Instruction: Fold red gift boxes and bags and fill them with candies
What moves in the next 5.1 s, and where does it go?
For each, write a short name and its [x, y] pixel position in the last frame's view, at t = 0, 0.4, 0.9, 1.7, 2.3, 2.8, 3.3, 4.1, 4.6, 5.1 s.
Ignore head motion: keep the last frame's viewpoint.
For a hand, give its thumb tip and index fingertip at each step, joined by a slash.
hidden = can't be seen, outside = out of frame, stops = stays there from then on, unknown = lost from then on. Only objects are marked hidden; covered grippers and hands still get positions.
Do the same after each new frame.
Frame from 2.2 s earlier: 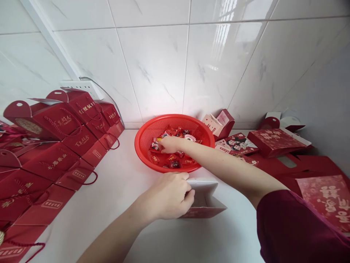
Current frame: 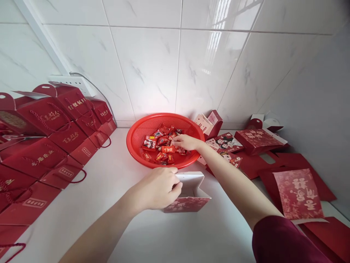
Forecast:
right hand: [172, 144]/[172, 148] [175, 147]/[174, 147] [166, 138]/[167, 137] [162, 143]/[163, 142] [164, 162]/[156, 162] [162, 156]/[163, 154] [145, 146]/[143, 144] [161, 134]/[162, 131] [169, 137]/[170, 134] [170, 138]/[170, 136]

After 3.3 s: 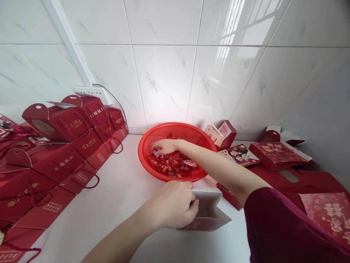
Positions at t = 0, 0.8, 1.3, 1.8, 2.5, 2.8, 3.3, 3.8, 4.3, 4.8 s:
large red and gold snack packet: hidden hidden hidden hidden [211, 163] [202, 157] [197, 159] [197, 159] [196, 159] [198, 162]
left hand: [195, 201]/[185, 213] [195, 200]/[187, 209] [195, 199]/[186, 208] [196, 199]/[185, 210] [203, 173]/[198, 175] [199, 167]/[191, 175] [200, 173]/[197, 171] [201, 172]/[199, 169] [199, 172]/[199, 165] [203, 178]/[202, 168]
right hand: [157, 153]/[155, 151] [172, 142]/[173, 138] [181, 145]/[181, 142] [182, 146]/[182, 143] [218, 165]/[206, 160] [212, 171]/[204, 174] [207, 179]/[202, 183] [207, 179]/[202, 183] [207, 181]/[204, 180] [209, 177]/[209, 176]

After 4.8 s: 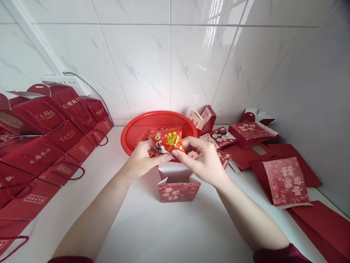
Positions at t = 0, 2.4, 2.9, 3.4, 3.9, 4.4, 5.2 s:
plain red gift bag with window: [323, 229] [323, 229] [237, 230] [192, 186] [192, 195] [182, 180] [180, 191]
large red and gold snack packet: [167, 142] outside outside [243, 202] [215, 171] [207, 206] [213, 210]
left hand: [172, 155]/[173, 148] [236, 126]/[244, 109] [232, 210]/[212, 213] [178, 195]/[169, 201] [171, 159]/[168, 159] [173, 162]/[173, 163] [166, 184]/[182, 180]
right hand: [174, 152]/[176, 153] outside outside/[264, 259] [244, 191]/[234, 191] [214, 166]/[206, 163] [206, 207]/[212, 210] [213, 211]/[203, 215]

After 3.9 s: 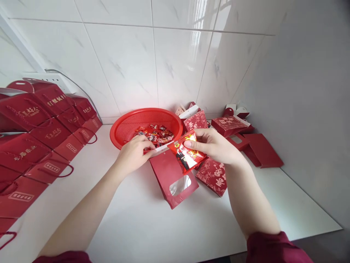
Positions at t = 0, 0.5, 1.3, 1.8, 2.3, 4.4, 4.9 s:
plain red gift bag with window: [173, 175] [162, 162] [163, 174] [163, 174] [164, 174] [168, 180] [168, 180]
large red and gold snack packet: [187, 151] [182, 181] [188, 184] [189, 187] [199, 183] hidden hidden
left hand: [156, 149]/[154, 150] [156, 150]/[156, 151] [151, 169]/[165, 166] [146, 168]/[152, 177] [150, 178]/[142, 178] [163, 179]/[161, 169] [160, 179]/[152, 176]
right hand: [185, 146]/[181, 146] [182, 181]/[186, 183] [187, 185]/[180, 188] [187, 187]/[180, 189] [197, 183]/[198, 185] [165, 172]/[163, 174] unknown

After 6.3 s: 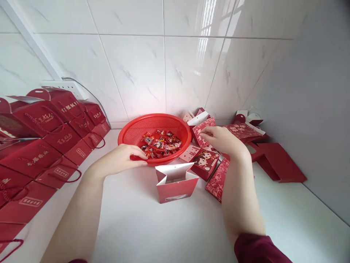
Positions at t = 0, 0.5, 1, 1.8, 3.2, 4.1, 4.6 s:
left hand: [147, 160]/[148, 160] [148, 159]/[150, 161] [149, 160]/[153, 160] [150, 160]/[154, 160] [144, 164]/[140, 144] [147, 145]/[157, 140] [157, 151]/[161, 148]
right hand: [204, 134]/[203, 141] [209, 129]/[204, 123] [201, 133]/[194, 130] [184, 147]/[183, 148] unknown

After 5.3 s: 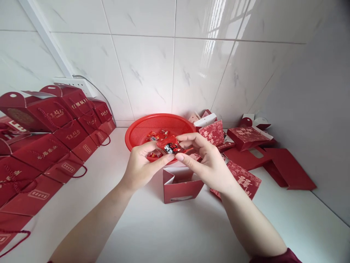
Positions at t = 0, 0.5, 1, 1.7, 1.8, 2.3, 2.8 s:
plain red gift bag with window: [182, 186] [183, 185] [180, 183] [175, 180] stops
small red wrapped candy: [170, 145] [189, 145] [178, 164] [176, 169] stops
left hand: [174, 155]/[175, 149] [178, 166]/[180, 165] unknown
right hand: [177, 156]/[177, 143] [192, 153]/[192, 149] [185, 166]/[181, 161] [184, 167]/[183, 165] [185, 167]/[183, 166] [185, 167]/[183, 166] [183, 166]/[181, 169]

